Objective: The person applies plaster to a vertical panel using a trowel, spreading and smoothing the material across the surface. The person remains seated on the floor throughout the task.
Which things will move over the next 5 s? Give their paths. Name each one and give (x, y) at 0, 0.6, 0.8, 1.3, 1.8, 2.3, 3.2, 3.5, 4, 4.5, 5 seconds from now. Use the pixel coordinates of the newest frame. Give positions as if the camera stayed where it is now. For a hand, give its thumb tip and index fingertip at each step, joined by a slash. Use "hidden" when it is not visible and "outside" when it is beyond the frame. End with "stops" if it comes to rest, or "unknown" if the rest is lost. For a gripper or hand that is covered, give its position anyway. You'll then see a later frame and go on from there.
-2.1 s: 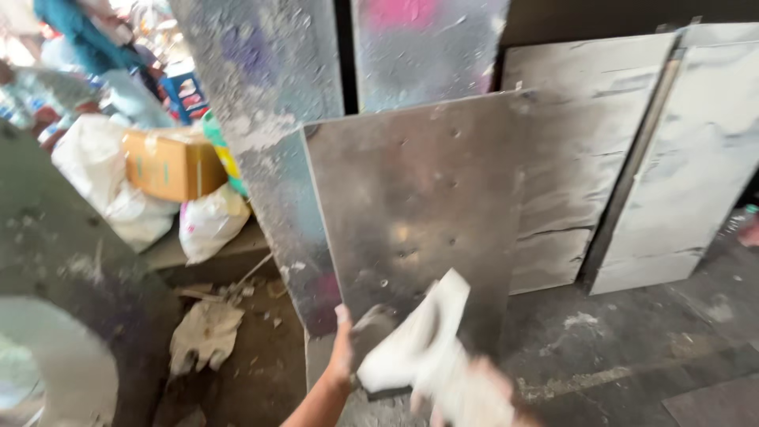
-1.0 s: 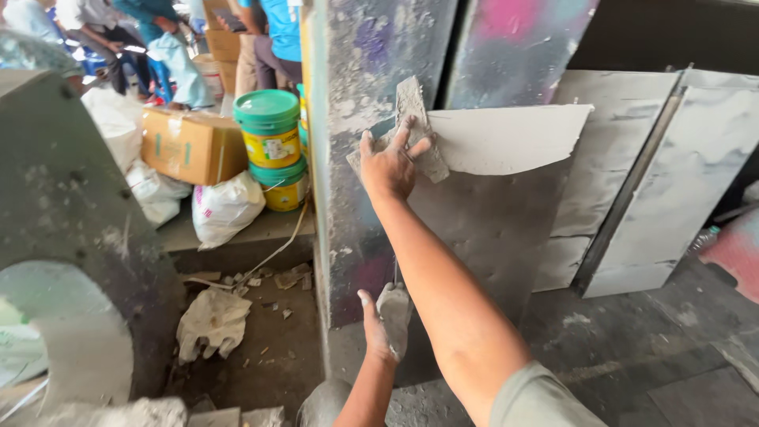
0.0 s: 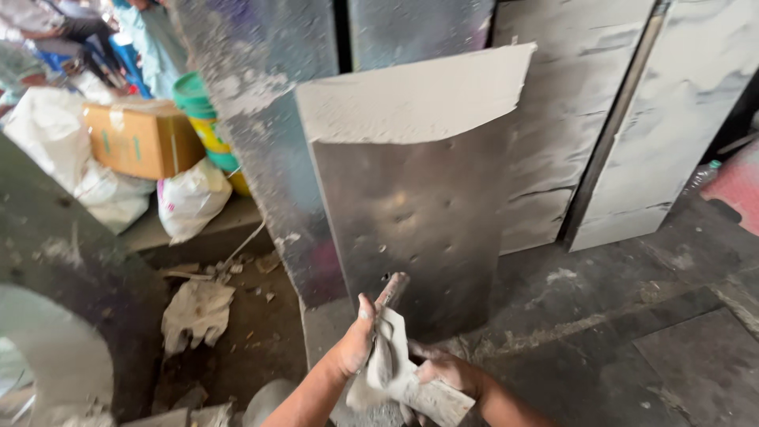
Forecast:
plaster-covered T-shaped trowel: (403, 374) (501, 137) (411, 156) (316, 153) (346, 130) (337, 108) (552, 98) (558, 142) (534, 259) (395, 272) (376, 188)
left hand: (362, 295)/(396, 281) (336, 338)/(374, 348) (357, 329)/(391, 333) (420, 312)/(416, 283) (405, 280)/(417, 242) (399, 295)/(407, 252) (383, 289)/(389, 257) (389, 289)/(393, 252) (495, 297)/(467, 236) (342, 292)/(399, 262) (287, 267)/(302, 224)
right hand: (423, 365)/(389, 336) (490, 136)/(501, 132) (380, 164)/(421, 148) (266, 166)/(319, 148) (326, 176)/(329, 142) (307, 163)/(308, 123) (554, 125)/(538, 114) (561, 169)/(550, 150) (561, 290)/(512, 250) (430, 316)/(407, 285) (408, 220)/(381, 211)

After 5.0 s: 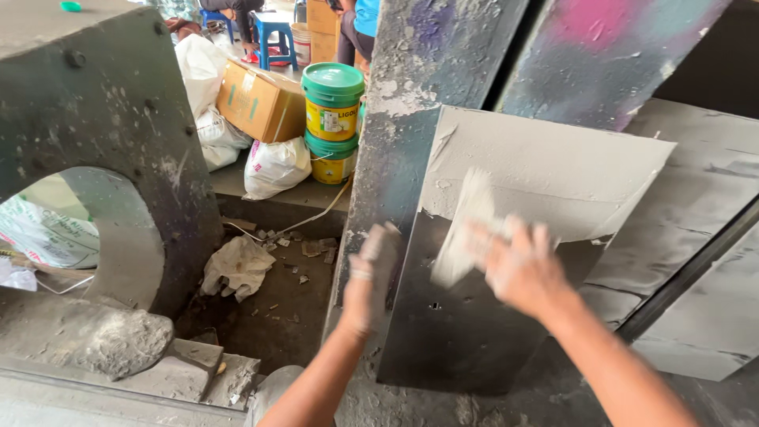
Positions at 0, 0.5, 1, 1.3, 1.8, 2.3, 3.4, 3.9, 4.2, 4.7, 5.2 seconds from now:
plaster-covered T-shaped trowel: (470, 228) (453, 152) (630, 188) (701, 207) (507, 385) (490, 333) (585, 325) (740, 169) (680, 175) (397, 190) (459, 401)
left hand: (367, 267)/(388, 233) (437, 334)/(430, 284) (434, 343)/(427, 290) (430, 344)/(424, 288) (454, 318)/(500, 331) (405, 299)/(401, 272) (405, 269)/(450, 276) (377, 314)/(428, 322) (353, 324)/(405, 334) (293, 316)/(340, 304) (438, 349)/(459, 359)
right hand: (488, 270)/(467, 251) (468, 185)/(446, 169) (646, 225)/(622, 201) (714, 239)/(694, 215) (525, 404)/(502, 374) (471, 378)/(470, 346) (598, 356)/(594, 319) (700, 178)/(706, 171) (646, 177)/(658, 171) (390, 217)/(390, 198) (469, 424)/(437, 403)

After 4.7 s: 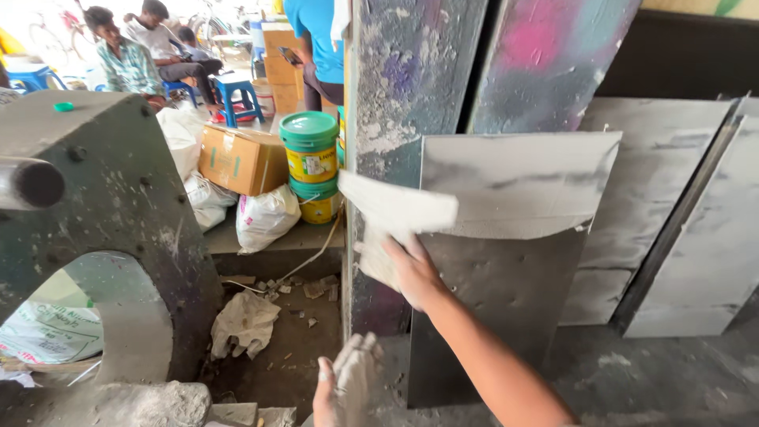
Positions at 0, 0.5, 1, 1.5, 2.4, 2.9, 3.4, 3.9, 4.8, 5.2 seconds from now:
plaster-covered T-shaped trowel: (394, 217) (493, 406) (533, 326) (479, 248) (449, 336) (448, 309) (441, 208) (605, 205) outside (515, 333)
left hand: (319, 357)/(360, 336) (464, 359)/(483, 365) (461, 380)/(453, 330) (472, 385)/(462, 331) (367, 329)/(422, 311) (347, 299)/(390, 268) (401, 363)/(428, 356) (434, 329)/(427, 322) (490, 347)/(509, 338) (414, 335)/(476, 326)
right hand: (393, 243)/(388, 226) (507, 426)/(473, 413) (550, 330)/(527, 338) (460, 245)/(495, 242) (475, 371)/(463, 334) (475, 332)/(451, 315) (460, 235)/(439, 221) (630, 231)/(606, 218) outside (517, 366)/(517, 333)

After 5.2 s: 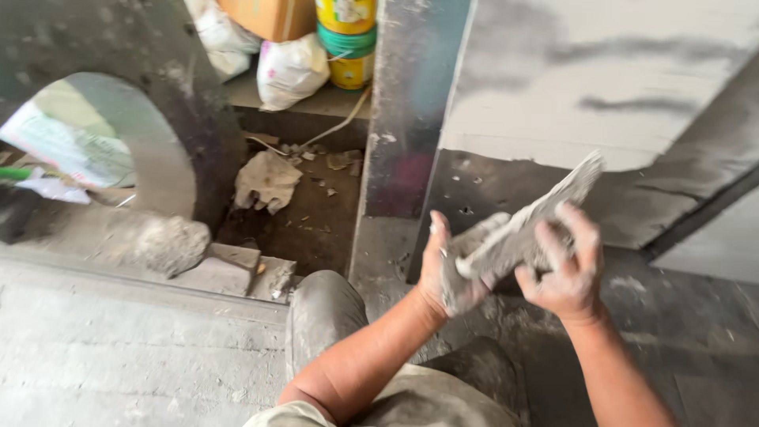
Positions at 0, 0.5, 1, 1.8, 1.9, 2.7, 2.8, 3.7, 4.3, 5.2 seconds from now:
plaster-covered T-shaped trowel: (534, 231) (488, 282) (477, 290) (424, 151) (387, 136) (442, 299) (473, 260) (461, 126) (696, 160) (462, 276)
left hand: (421, 215)/(492, 218) (442, 212)/(485, 203) (421, 219)/(437, 225) (408, 264)/(421, 264) (394, 253)/(408, 250) (418, 181)/(470, 177) (413, 177)/(458, 163) (458, 268)/(452, 223) (450, 273)/(445, 225) (381, 199)/(432, 202)
right hand: (524, 264)/(536, 231) (487, 318)/(479, 286) (513, 304)/(474, 291) (394, 139)/(442, 151) (369, 140)/(408, 145) (470, 312)/(451, 290) (490, 288)/(475, 261) (478, 165)/(463, 141) (717, 198)/(699, 168) (488, 297)/(468, 261)

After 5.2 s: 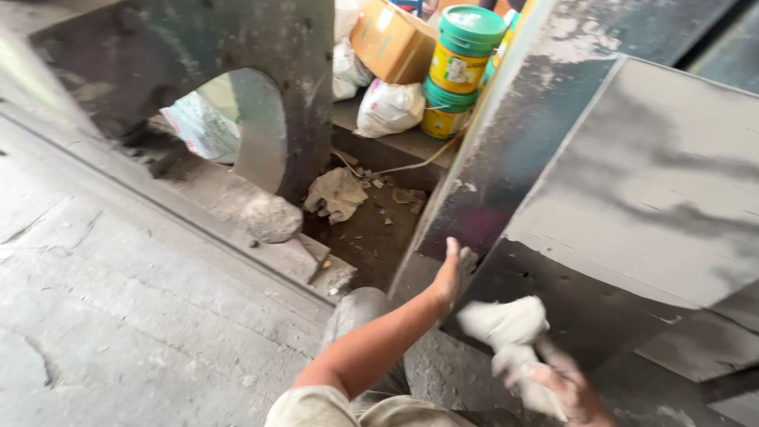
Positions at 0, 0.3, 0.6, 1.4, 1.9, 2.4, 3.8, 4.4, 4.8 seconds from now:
plaster-covered T-shaped trowel: (512, 336) (522, 289) (495, 324) (549, 349) (481, 360) (590, 338) (448, 225) (485, 341) (535, 222)
left hand: (454, 240)/(497, 259) (449, 260)/(513, 280) (459, 290)/(491, 305) (516, 329)/(553, 350) (501, 315)/(522, 309) (490, 266)/(575, 278) (428, 299)/(437, 295) (482, 243)/(528, 255) (421, 263)/(460, 273)
right hand: (535, 366)/(523, 324) (521, 320)/(524, 292) (501, 366)/(496, 337) (568, 371)/(553, 341) (498, 389)/(477, 347) (631, 380)/(589, 336) (446, 211)/(466, 216) (504, 378)/(487, 349) (544, 256)/(534, 233)

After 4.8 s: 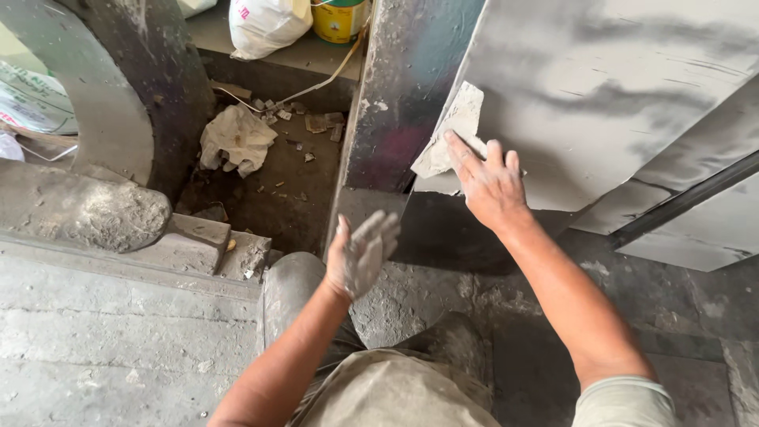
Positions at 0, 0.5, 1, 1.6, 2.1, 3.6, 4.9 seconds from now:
plaster-covered T-shaped trowel: (457, 133) (584, 171) (666, 214) (455, 293) (534, 235) (567, 42) (500, 208)
left hand: (338, 212)/(387, 208) (390, 192)/(415, 207) (401, 198)/(421, 206) (433, 189)/(447, 183) (402, 178)/(456, 184) (429, 262)/(414, 230) (450, 173)/(523, 184)
right hand: (471, 171)/(457, 147) (584, 207)/(581, 186) (646, 248)/(658, 220) (481, 324)/(452, 284) (494, 268)/(498, 252) (565, 101)/(546, 72) (516, 253)/(521, 211)

